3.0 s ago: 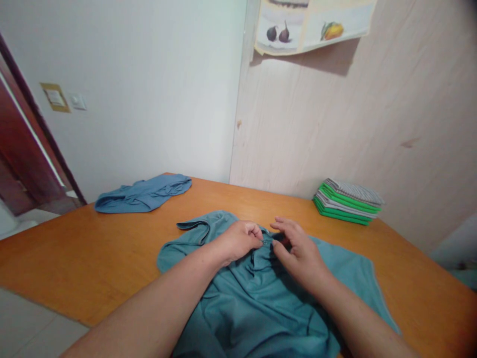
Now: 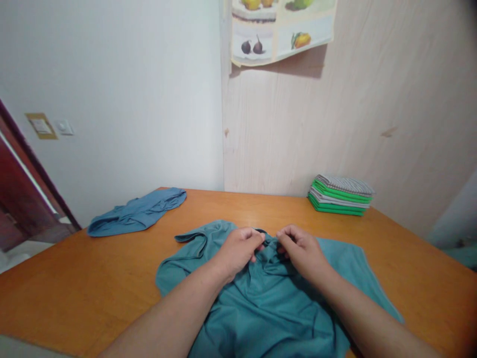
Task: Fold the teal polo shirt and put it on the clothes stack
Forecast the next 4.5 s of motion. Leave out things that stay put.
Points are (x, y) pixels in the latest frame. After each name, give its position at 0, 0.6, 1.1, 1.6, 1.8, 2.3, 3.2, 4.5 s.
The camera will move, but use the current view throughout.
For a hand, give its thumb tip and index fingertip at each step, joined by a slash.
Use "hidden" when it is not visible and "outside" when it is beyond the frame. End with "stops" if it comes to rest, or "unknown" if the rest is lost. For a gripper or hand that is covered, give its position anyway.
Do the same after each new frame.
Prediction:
teal polo shirt: (270, 296) (270, 297) (271, 297) (271, 295) (272, 295) (271, 290) (268, 286) (259, 272)
left hand: (265, 235)/(264, 246) (251, 225)/(252, 228) (253, 233)/(247, 237) (257, 235)/(244, 243) (254, 234)/(242, 245) (249, 235)/(241, 244) (229, 212)/(227, 208) (229, 230)/(223, 222)
right hand: (278, 234)/(279, 243) (304, 217)/(299, 225) (307, 225)/(310, 229) (302, 230)/(308, 229) (295, 239)/(304, 242) (303, 222)/(298, 221) (305, 223)/(304, 215) (305, 241)/(312, 233)

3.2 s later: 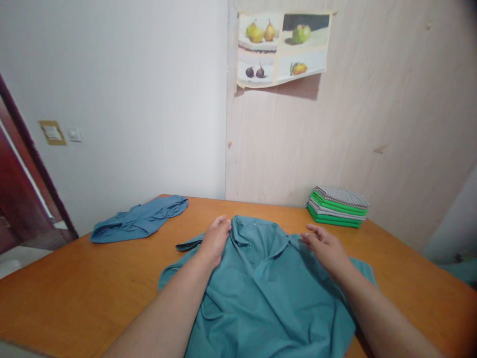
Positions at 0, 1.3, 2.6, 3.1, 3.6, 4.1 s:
teal polo shirt: (268, 296) (259, 283) (249, 282) (248, 252) (246, 248) (248, 255)
left hand: (231, 221)/(229, 217) (230, 239)/(224, 231) (204, 279)/(199, 258) (214, 243)/(209, 229) (208, 237)/(207, 235) (238, 297)/(257, 261)
right hand: (304, 234)/(303, 226) (305, 251)/(311, 244) (280, 292)/(280, 269) (275, 249)/(275, 236) (286, 240)/(284, 230) (269, 276)/(269, 274)

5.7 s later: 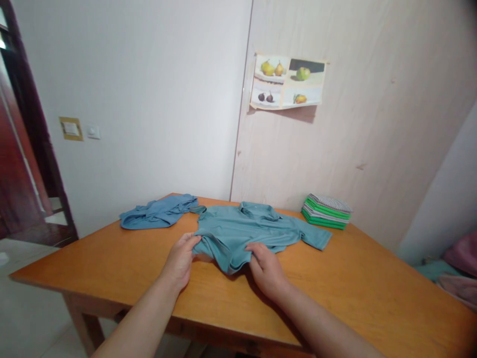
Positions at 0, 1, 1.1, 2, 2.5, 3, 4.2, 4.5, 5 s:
teal polo shirt: (247, 233) (247, 234) (246, 234) (260, 274) (260, 271) (259, 274) stops
left hand: (203, 237)/(202, 237) (197, 234)/(196, 233) (197, 234)/(196, 233) (208, 235)/(214, 237) (219, 272)/(220, 250) (225, 264)/(222, 247) (259, 256)/(254, 243) stops
right hand: (253, 256)/(245, 252) (277, 247)/(274, 245) (282, 244)/(278, 240) (336, 264)/(320, 260) (310, 294)/(305, 275) (346, 277)/(341, 278) (333, 249)/(327, 244) (314, 235)/(315, 230) (279, 251)/(285, 243)

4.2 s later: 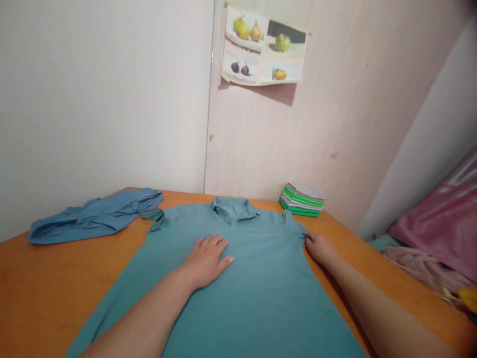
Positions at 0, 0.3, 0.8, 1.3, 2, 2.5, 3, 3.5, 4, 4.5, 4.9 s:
teal polo shirt: (235, 273) (233, 276) (232, 280) (232, 280) (233, 281) (226, 280) (225, 276) (224, 272) (227, 273) (224, 276) (222, 274)
right hand: (308, 239)/(303, 234) (291, 227)/(292, 222) (256, 248)/(262, 238) (271, 241)/(275, 232) (299, 262)/(303, 254) (266, 262)/(271, 248) (237, 253)/(240, 239) (235, 251)/(240, 237) stops

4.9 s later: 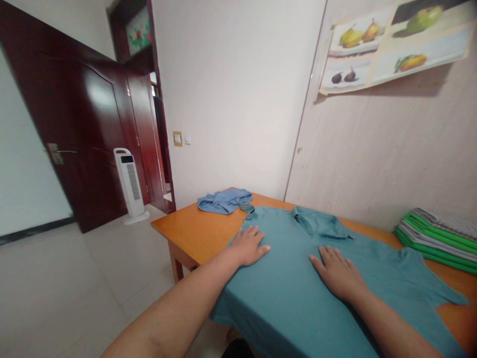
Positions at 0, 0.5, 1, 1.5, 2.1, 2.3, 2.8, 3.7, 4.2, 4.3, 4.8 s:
left hand: (271, 247)/(264, 234) (255, 232)/(246, 225) (253, 259)/(249, 244) (254, 266)/(252, 249) (266, 268)/(260, 247) (260, 274)/(257, 251) (262, 276)/(257, 254) (266, 279)/(262, 256) (250, 210)/(245, 208) (248, 207)/(243, 204) (256, 204)/(250, 212)
right hand: (312, 259)/(321, 249) (312, 257)/(321, 249) (313, 258)/(321, 248) (313, 258)/(321, 248) (312, 258)/(320, 249) (313, 262)/(322, 253) (326, 262)/(335, 256) (357, 259)/(364, 260) (355, 261)/(362, 258) stops

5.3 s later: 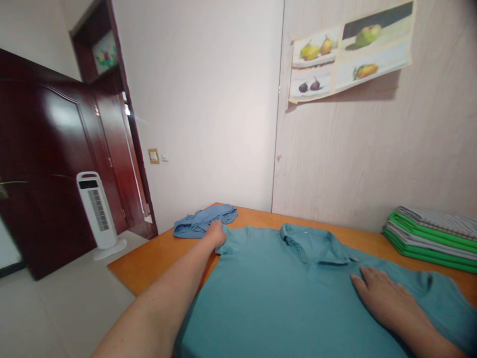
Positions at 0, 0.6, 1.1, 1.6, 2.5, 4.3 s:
teal polo shirt: (292, 294) (295, 299) (303, 302) (300, 316) (307, 321) (299, 309)
left hand: (221, 234)/(222, 228) (255, 246)/(246, 238) (284, 262)/(272, 247) unknown
right hand: (354, 278)/(361, 270) (355, 277)/(361, 269) (353, 274)/(360, 266) (357, 288)/(367, 279) (462, 325)/(473, 331) unknown

